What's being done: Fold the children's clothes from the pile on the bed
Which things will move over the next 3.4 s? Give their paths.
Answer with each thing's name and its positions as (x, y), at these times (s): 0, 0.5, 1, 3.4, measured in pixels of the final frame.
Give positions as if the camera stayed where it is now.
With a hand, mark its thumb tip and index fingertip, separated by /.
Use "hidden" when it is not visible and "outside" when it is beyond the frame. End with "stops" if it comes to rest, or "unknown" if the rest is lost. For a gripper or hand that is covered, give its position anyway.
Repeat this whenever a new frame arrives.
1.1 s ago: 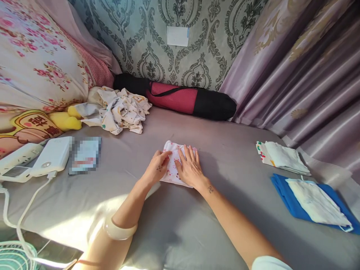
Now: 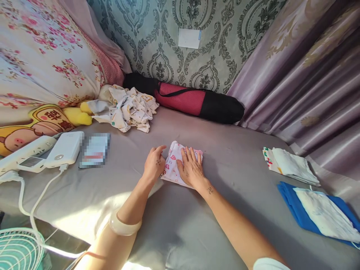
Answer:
left hand: (159, 156)/(166, 148) (158, 153)/(163, 145) (168, 152)/(166, 150) (183, 160)/(181, 161)
right hand: (179, 161)/(183, 149) (165, 164)/(169, 152) (181, 157)/(186, 145) (180, 184)/(184, 161)

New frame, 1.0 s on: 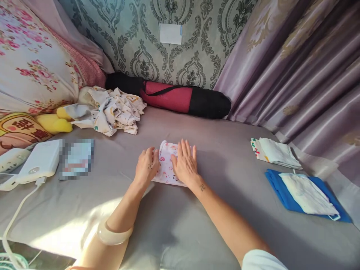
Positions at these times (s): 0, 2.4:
left hand: (156, 153)/(155, 150) (171, 160)/(170, 160)
right hand: (171, 156)/(175, 144) (171, 183)/(172, 160)

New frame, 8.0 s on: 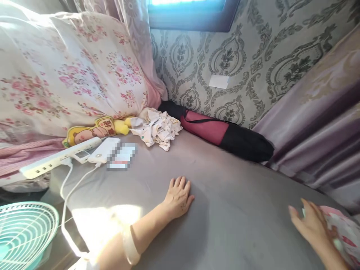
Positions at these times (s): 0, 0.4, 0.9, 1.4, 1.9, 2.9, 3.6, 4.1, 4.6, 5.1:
white long-sleeved lion-print shirt: (154, 127) (154, 127) (154, 127) (154, 123) (155, 119) (211, 171) (229, 215) outside (299, 145) (280, 191)
left hand: (193, 196)/(190, 185) (191, 184)/(189, 183) (160, 137)/(161, 137) unknown
right hand: (292, 205)/(302, 191) (209, 179)/(211, 173) (204, 179)/(206, 172) (205, 179)/(207, 173) (205, 180)/(206, 173) (230, 165)/(213, 161) (256, 179)/(249, 179) (354, 207)/(330, 196) outside/(356, 143) (313, 176)/(306, 176)

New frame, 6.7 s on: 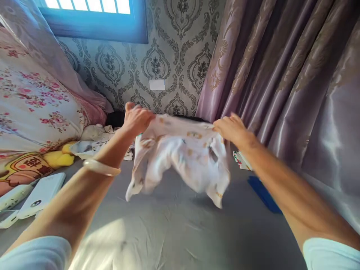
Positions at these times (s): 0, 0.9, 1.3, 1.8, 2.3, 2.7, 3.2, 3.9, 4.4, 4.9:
white long-sleeved lion-print shirt: (181, 152) (183, 131) (188, 138) (185, 126) (190, 147) (185, 142) (183, 172) (179, 185) (179, 183) (181, 185)
left hand: (153, 117)/(154, 120) (157, 116)/(159, 119) (161, 116)/(161, 118) (160, 115)/(161, 118) (158, 111)/(159, 113) (147, 115)/(149, 109) (144, 119)/(144, 115) (160, 151)/(160, 152) (161, 151)/(160, 152) (186, 165)/(185, 161)
right hand: (210, 124)/(211, 130) (212, 121)/(207, 122) (214, 121)/(210, 121) (215, 123)/(211, 123) (226, 114)/(223, 113) (233, 122)/(229, 118) (227, 134)/(224, 130) (200, 157)/(200, 157) (198, 157)/(199, 158) (192, 156)/(190, 156)

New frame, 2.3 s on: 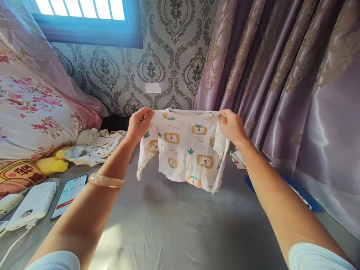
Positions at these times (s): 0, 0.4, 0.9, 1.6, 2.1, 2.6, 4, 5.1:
white long-sleeved lion-print shirt: (186, 148) (180, 142) (178, 172) (177, 188) (176, 186) (178, 188) (176, 185) (173, 181)
left hand: (153, 113)/(154, 115) (141, 117)/(143, 112) (138, 121)/(138, 117) (156, 153)/(156, 154) (157, 153)/(157, 154) (182, 166)/(182, 162) (159, 154)/(159, 153) (199, 164)/(198, 160)
right hand: (220, 115)/(216, 114) (226, 123)/(222, 119) (220, 135)/(217, 131) (196, 158)/(196, 158) (195, 158)/(195, 159) (189, 157)/(186, 157) (190, 154)/(190, 155) (235, 156)/(233, 154)

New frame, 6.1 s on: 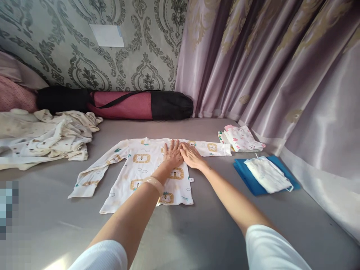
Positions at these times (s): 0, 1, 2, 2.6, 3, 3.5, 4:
left hand: (183, 152)/(182, 143) (186, 152)/(182, 144) (172, 147)/(176, 140) (92, 177)/(84, 177) (75, 171)/(78, 164) (64, 135)/(56, 127) (60, 129)/(58, 125)
right hand: (181, 149)/(182, 143) (181, 173)/(188, 179) (183, 146)/(184, 138) (178, 147)/(182, 140) (137, 150)/(137, 144) (124, 151)/(129, 142) (123, 150)/(130, 142)

